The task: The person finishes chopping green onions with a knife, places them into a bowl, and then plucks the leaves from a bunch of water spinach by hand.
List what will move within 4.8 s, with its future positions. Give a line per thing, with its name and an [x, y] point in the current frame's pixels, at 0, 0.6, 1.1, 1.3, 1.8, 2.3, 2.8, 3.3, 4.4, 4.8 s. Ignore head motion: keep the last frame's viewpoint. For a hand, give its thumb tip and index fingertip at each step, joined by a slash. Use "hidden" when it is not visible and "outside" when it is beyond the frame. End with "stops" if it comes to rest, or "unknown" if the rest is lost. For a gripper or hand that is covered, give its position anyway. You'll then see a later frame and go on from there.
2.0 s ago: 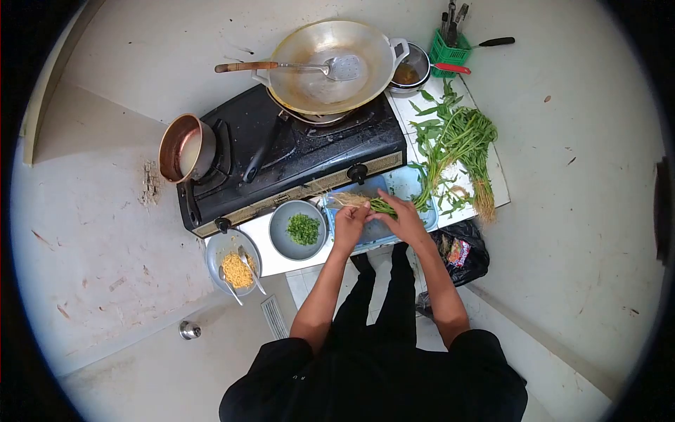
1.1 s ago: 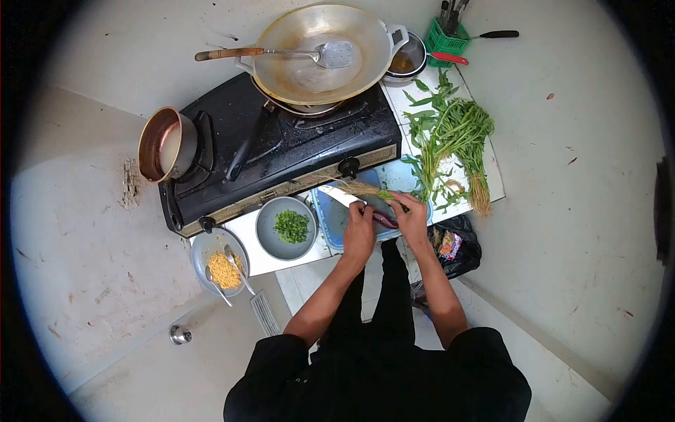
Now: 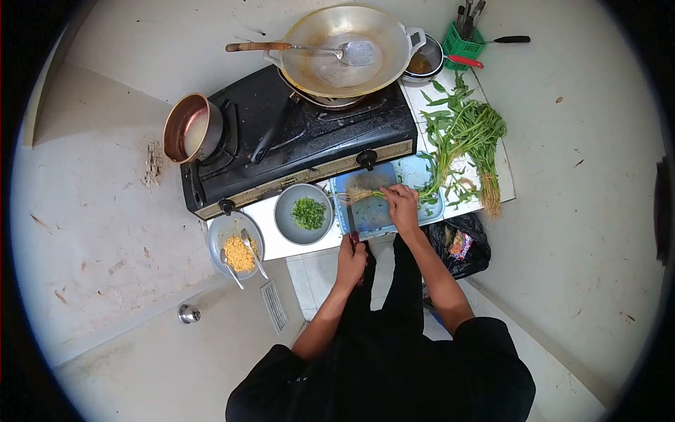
knife with dark red handle: [352, 228] [366, 225] [366, 223] [368, 224] [362, 218] [370, 218] [371, 219] [373, 214] [372, 222] [372, 211]
left hand: [362, 243]/[358, 232] [373, 234]/[372, 230] [371, 230]/[370, 233] [368, 231]/[370, 237] [367, 225]/[360, 226] [371, 226]/[367, 230] [371, 226]/[367, 230] [375, 217]/[369, 223] [376, 227]/[368, 232] [376, 215]/[369, 220]

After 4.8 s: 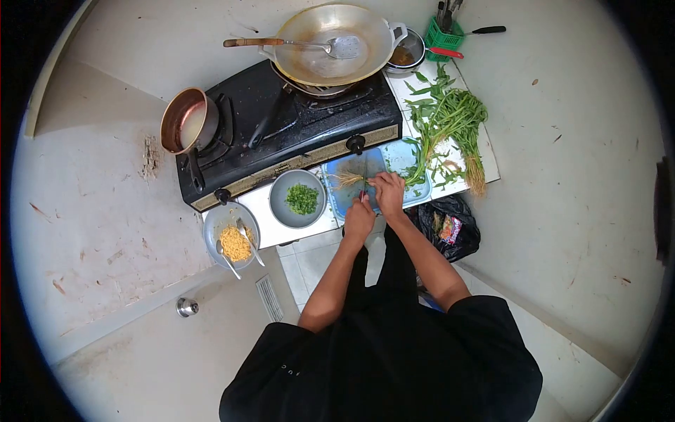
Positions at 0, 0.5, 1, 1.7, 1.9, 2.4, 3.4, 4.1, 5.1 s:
knife with dark red handle: [363, 193] [355, 220] [327, 235] [387, 215] [411, 209] [442, 209] [374, 189] [370, 199] hidden
small bunch of water spinach: [412, 176] [413, 176] [412, 178] [412, 178] [412, 178] [412, 178] [409, 179] [417, 173] [405, 143]
tuft of water spinach roots: [349, 178] [349, 178] [344, 180] [426, 179] [450, 211] [457, 227] hidden hidden hidden
left hand: [367, 196]/[360, 203] [358, 218]/[353, 223] [340, 219]/[339, 224] [352, 212]/[348, 218] [363, 208]/[356, 215] [377, 209]/[369, 216] [348, 200]/[341, 194] [353, 200]/[338, 183] [387, 168]/[386, 176]
right hand: [374, 181]/[371, 177] [372, 183]/[371, 172] [350, 181]/[347, 168] [432, 191]/[432, 185] [455, 221]/[456, 217] [469, 231]/[470, 226] [414, 179]/[415, 172] [391, 191]/[387, 181] [420, 158]/[396, 167]

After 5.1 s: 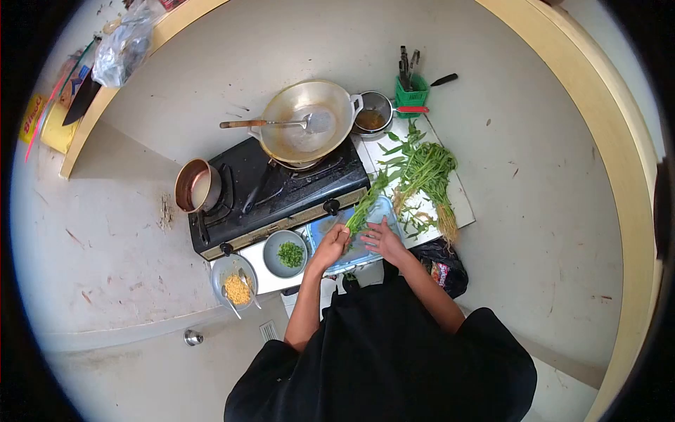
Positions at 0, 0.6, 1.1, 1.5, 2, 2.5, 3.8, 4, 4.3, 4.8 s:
small bunch of water spinach: [365, 205] [322, 199] [289, 239] [296, 235] [283, 233] [287, 225] [304, 225] stops
single water spinach stalk: hidden hidden hidden hidden hidden [233, 243] [384, 222] [395, 217] [399, 227] [399, 230]
left hand: [348, 228]/[350, 233] [346, 250]/[347, 253] [334, 235]/[340, 231] [331, 229]/[340, 232] [298, 226]/[303, 227] [232, 245]/[233, 234] [369, 236]/[368, 224] [379, 238]/[377, 226] [387, 230]/[388, 228] [388, 234]/[390, 228]
right hand: [383, 215]/[367, 224] [321, 221]/[318, 211] [303, 233]/[299, 215] [342, 235]/[340, 227] [338, 227]/[338, 222] [339, 233]/[340, 227] [391, 215]/[377, 215] [387, 229]/[384, 226] [397, 228]/[392, 230] [397, 229]/[393, 231]

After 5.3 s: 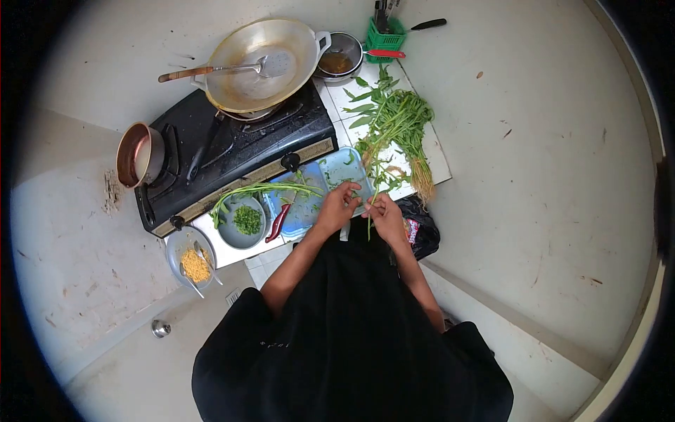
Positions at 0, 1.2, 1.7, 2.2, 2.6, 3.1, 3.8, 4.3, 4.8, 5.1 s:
single water spinach stalk: [374, 195] [377, 185] [378, 184] [375, 179] [361, 169] [357, 171] [351, 168] [349, 171] [352, 179] [357, 179]
left hand: [360, 198]/[359, 188] [363, 190]/[371, 202] [361, 206]/[361, 212] [340, 197]/[339, 196] [349, 167]/[353, 172] [357, 182]/[357, 183] [356, 187]/[352, 193] [334, 165]/[334, 167] [360, 177]/[354, 172] [361, 179]/[358, 179]
right hand: [366, 203]/[369, 201] [375, 188]/[369, 181] [379, 186]/[373, 177] [382, 186]/[374, 179] [365, 194]/[359, 189] [361, 198]/[361, 194] [359, 197]/[359, 197] [360, 202]/[361, 204] [361, 204]/[366, 203] [361, 198]/[360, 199]

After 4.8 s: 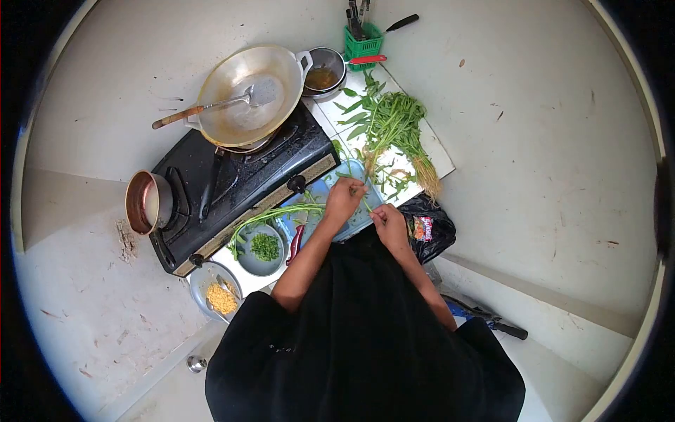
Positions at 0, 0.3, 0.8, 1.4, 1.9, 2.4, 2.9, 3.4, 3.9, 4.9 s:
single water spinach stalk: [359, 190] [363, 189] [358, 189] [363, 189] [360, 194] [375, 207] [380, 202] [371, 194] [371, 194] [380, 196]
left hand: [366, 187]/[360, 182] [367, 188]/[364, 189] [337, 171]/[340, 173] [356, 188]/[354, 184] [348, 179]/[349, 180] [371, 185]/[375, 185] [368, 182]/[366, 186] stops
right hand: [372, 213]/[376, 211] [370, 207]/[370, 208] [373, 212]/[370, 216] [380, 206]/[373, 212] [377, 217]/[371, 222] [373, 204]/[367, 207] [381, 204]/[377, 208] [374, 194]/[372, 196] [373, 193]/[371, 196] [382, 194]/[382, 194]

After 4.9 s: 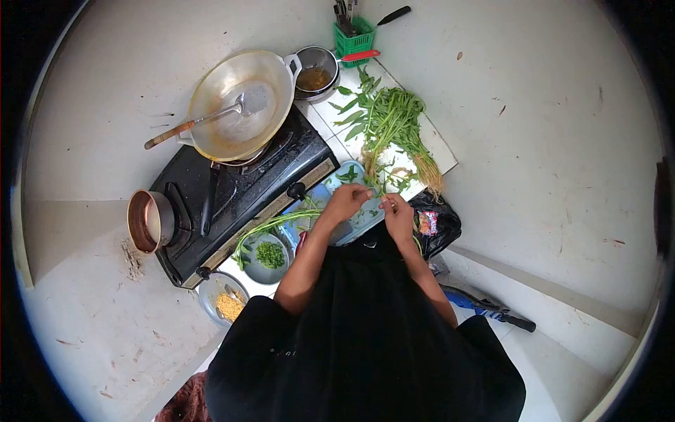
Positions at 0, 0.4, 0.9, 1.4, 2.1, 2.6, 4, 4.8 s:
single water spinach stalk: [382, 198] [382, 198] [378, 207] [385, 200] [384, 201] [386, 203] [403, 211] hidden
left hand: [366, 188]/[365, 189] [362, 192]/[364, 190] [363, 187]/[361, 188] [361, 189]/[367, 176] [363, 190]/[361, 188] [351, 177]/[348, 176] [343, 172]/[342, 167] [280, 183]/[288, 184]
right hand: [384, 196]/[384, 196] [386, 201]/[386, 201] [380, 205]/[380, 206] [391, 204]/[388, 205] [389, 202]/[386, 203] [391, 202]/[388, 205] [405, 200]/[396, 206] [360, 215]/[358, 200]

